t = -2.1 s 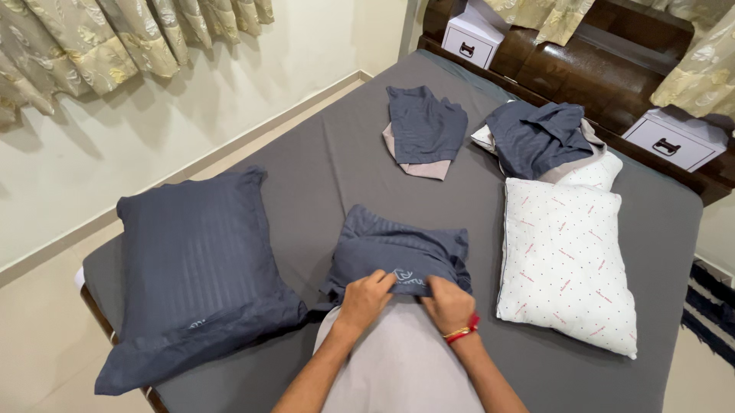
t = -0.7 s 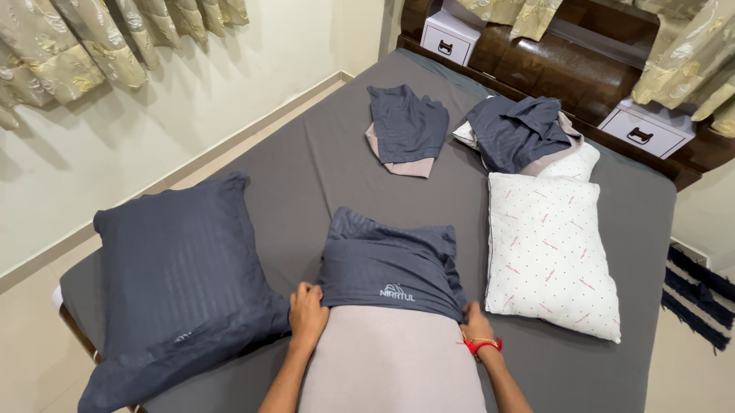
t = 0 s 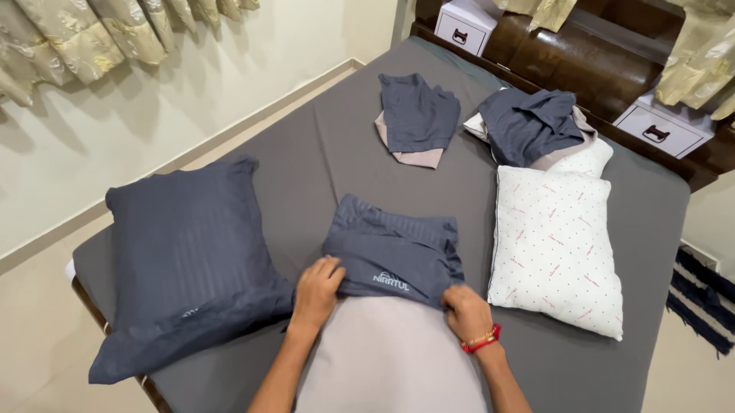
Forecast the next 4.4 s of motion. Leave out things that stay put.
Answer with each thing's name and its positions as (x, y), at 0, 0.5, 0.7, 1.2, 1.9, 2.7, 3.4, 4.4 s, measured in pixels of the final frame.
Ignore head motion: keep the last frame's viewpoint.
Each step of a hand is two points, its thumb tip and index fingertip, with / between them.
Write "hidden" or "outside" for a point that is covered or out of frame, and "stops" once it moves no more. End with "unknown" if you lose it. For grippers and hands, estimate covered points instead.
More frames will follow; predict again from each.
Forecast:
navy pillowcase: (393, 255) (399, 272) (401, 271) (397, 274) (397, 271) (391, 280) (390, 282) (395, 285)
light grey pillow: (390, 351) (393, 368) (396, 364) (388, 364) (383, 361) (379, 360) (383, 364) (402, 369)
left hand: (330, 284)/(337, 272) (352, 327)/(361, 321) (363, 287)/(360, 272) (358, 295)/(356, 294) (356, 279)/(352, 270) (336, 286)/(337, 284) (350, 290)/(342, 288) (404, 299)/(401, 300)
right hand: (459, 311)/(449, 301) (423, 282)/(427, 281) (433, 291)/(435, 293) (411, 280)/(416, 280) (400, 289)/(405, 288) (405, 278)/(410, 279) (417, 279)/(422, 286) (448, 301)/(451, 306)

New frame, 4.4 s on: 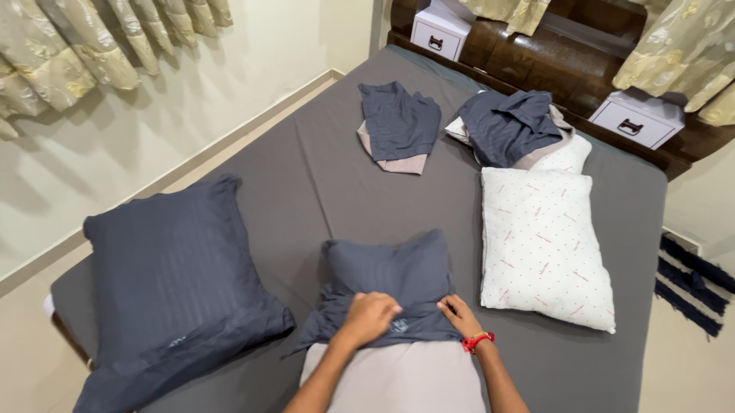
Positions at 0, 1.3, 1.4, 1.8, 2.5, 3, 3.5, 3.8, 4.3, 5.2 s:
navy pillowcase: (386, 291) (367, 287) (369, 285) (359, 292) (368, 287) (371, 286) (365, 290) (369, 288) (367, 292) (367, 294)
light grey pillow: (396, 376) (390, 365) (388, 364) (369, 370) (368, 366) (369, 365) (368, 368) (367, 368) (367, 370) (393, 367)
left hand: (395, 306)/(392, 307) (293, 267)/(292, 269) (295, 268)/(292, 269) (324, 280)/(323, 280) (332, 278)/(325, 268) (340, 282)/(338, 281) (325, 294)/(321, 292) (334, 277)/(330, 277) (322, 293)/(320, 293) (365, 265)/(354, 254)
right hand: (439, 304)/(443, 309) (430, 282)/(434, 282) (422, 281)/(425, 281) (394, 282)/(391, 278) (374, 261)/(380, 262) (376, 263)/(379, 264) (367, 275)/(370, 277) (368, 279)/(369, 278) (367, 275)/(371, 273) (414, 280)/(422, 286)

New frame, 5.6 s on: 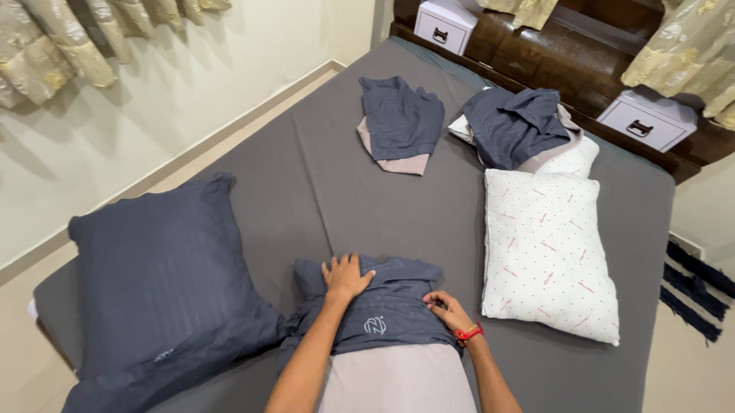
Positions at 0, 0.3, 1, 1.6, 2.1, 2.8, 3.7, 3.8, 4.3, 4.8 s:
navy pillowcase: (370, 304) (375, 303) (371, 297) (377, 296) (377, 301) (374, 295) (351, 278) (349, 257) (317, 215) (353, 277)
light grey pillow: (393, 379) (395, 373) (385, 377) (380, 383) (381, 378) (379, 374) (366, 365) (360, 352) (349, 322) (351, 367)
left hand: (372, 274)/(356, 256) (382, 263)/(377, 256) (378, 254)/(368, 244) (357, 303)/(355, 298) (332, 294)/(330, 293) (327, 296)/(317, 302) (374, 285)/(368, 266) (355, 265)/(348, 248) (295, 262)/(292, 253) (312, 314)/(304, 284)
right hand: (424, 305)/(423, 301) (428, 296)/(427, 300) (439, 317)/(445, 305) (427, 303)/(428, 296) (434, 307)/(436, 309) (430, 302)/(434, 314) (424, 306)/(425, 292) (391, 309)/(392, 289) (383, 243)/(388, 239) (363, 318)/(368, 309)

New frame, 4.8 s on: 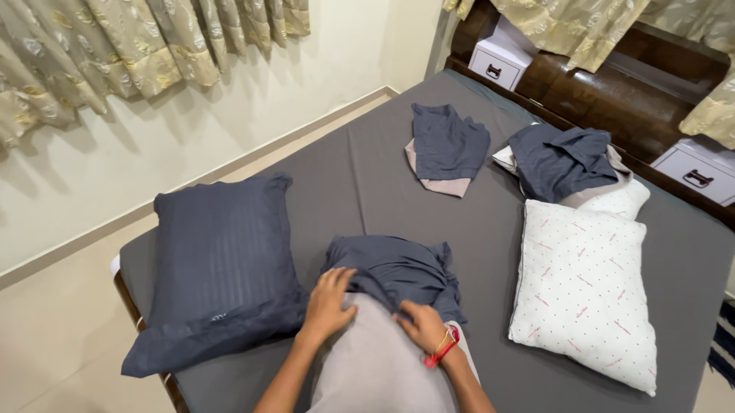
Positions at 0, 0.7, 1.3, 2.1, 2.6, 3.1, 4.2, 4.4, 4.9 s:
navy pillowcase: (393, 275) (399, 289) (409, 293) (398, 295) (400, 297) (405, 299) (390, 318) (392, 308) (400, 295)
light grey pillow: (381, 358) (400, 376) (402, 382) (393, 387) (393, 384) (397, 384) hidden hidden hidden
left hand: (352, 303)/(348, 273) (367, 326)/(362, 319) (379, 292)/(378, 290) (383, 315)/(383, 312) (381, 298)/(369, 270) (383, 297)/(383, 297) (343, 241)/(341, 241) (352, 232)/(350, 229) (354, 244)/(351, 241)
right hand: (397, 316)/(402, 308) (449, 321)/(450, 318) (439, 326)/(443, 314) (411, 296)/(418, 292) (418, 290)/(417, 294) (422, 296)/(425, 294) (432, 259)/(435, 260) (418, 265)/(417, 265) (430, 219)/(432, 220)

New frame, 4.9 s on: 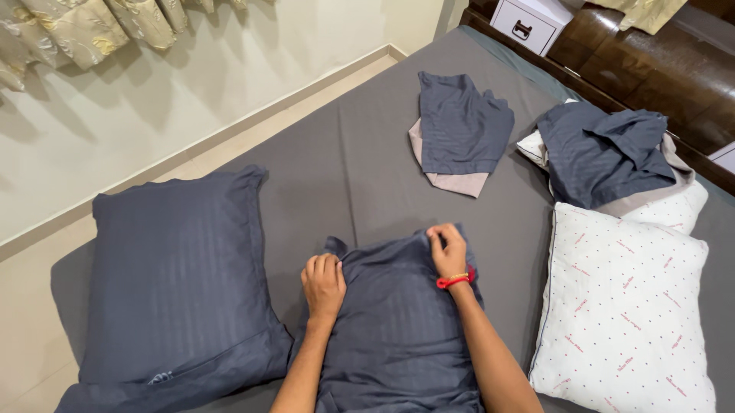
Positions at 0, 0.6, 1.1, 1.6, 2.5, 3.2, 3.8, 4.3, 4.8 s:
navy pillowcase: (393, 326) (377, 330) (388, 328) (388, 332) (401, 336) (398, 341) (395, 346) (402, 341) (398, 324)
left hand: (339, 263)/(335, 259) (326, 305)/(324, 304) (326, 310)/(321, 312) (339, 320)/(322, 296) (370, 328)/(366, 322) (353, 329)/(346, 333) (348, 347)/(335, 354) (349, 348)/(337, 349) (332, 346)/(329, 313)
right hand: (432, 231)/(434, 231) (423, 315)/(424, 314) (452, 337)/(459, 341) (450, 347)/(455, 337) (437, 357)/(440, 358) (459, 366)/(466, 379) (465, 379)/(471, 367) (445, 389)/(453, 394) (455, 350)/(481, 321)

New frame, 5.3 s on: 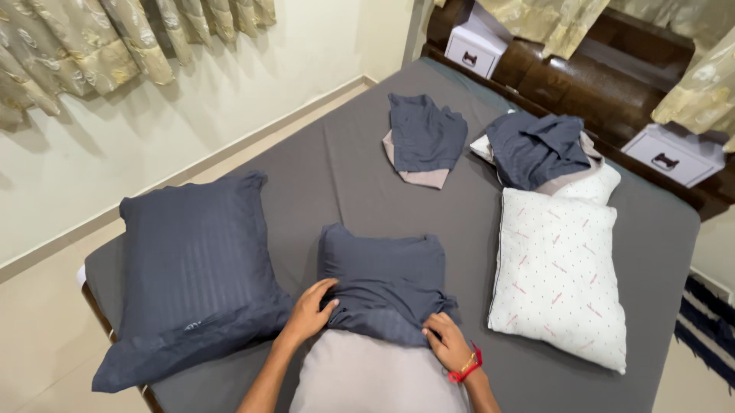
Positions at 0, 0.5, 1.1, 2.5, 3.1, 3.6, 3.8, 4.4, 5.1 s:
left hand: (335, 301)/(334, 285) (337, 321)/(338, 317) (339, 310)/(336, 313) (371, 294)/(366, 278) (362, 298)/(358, 290) (351, 292)/(348, 279) (348, 291)/(346, 289) (376, 283)/(373, 263) (373, 288)/(365, 266)
right hand: (425, 332)/(427, 331) (429, 322)/(436, 328) (430, 320)/(430, 320) (430, 305)/(430, 306) (417, 308)/(420, 311) (411, 300)/(413, 299) (413, 309)/(415, 309) (429, 293)/(432, 280) (440, 308)/(438, 309)

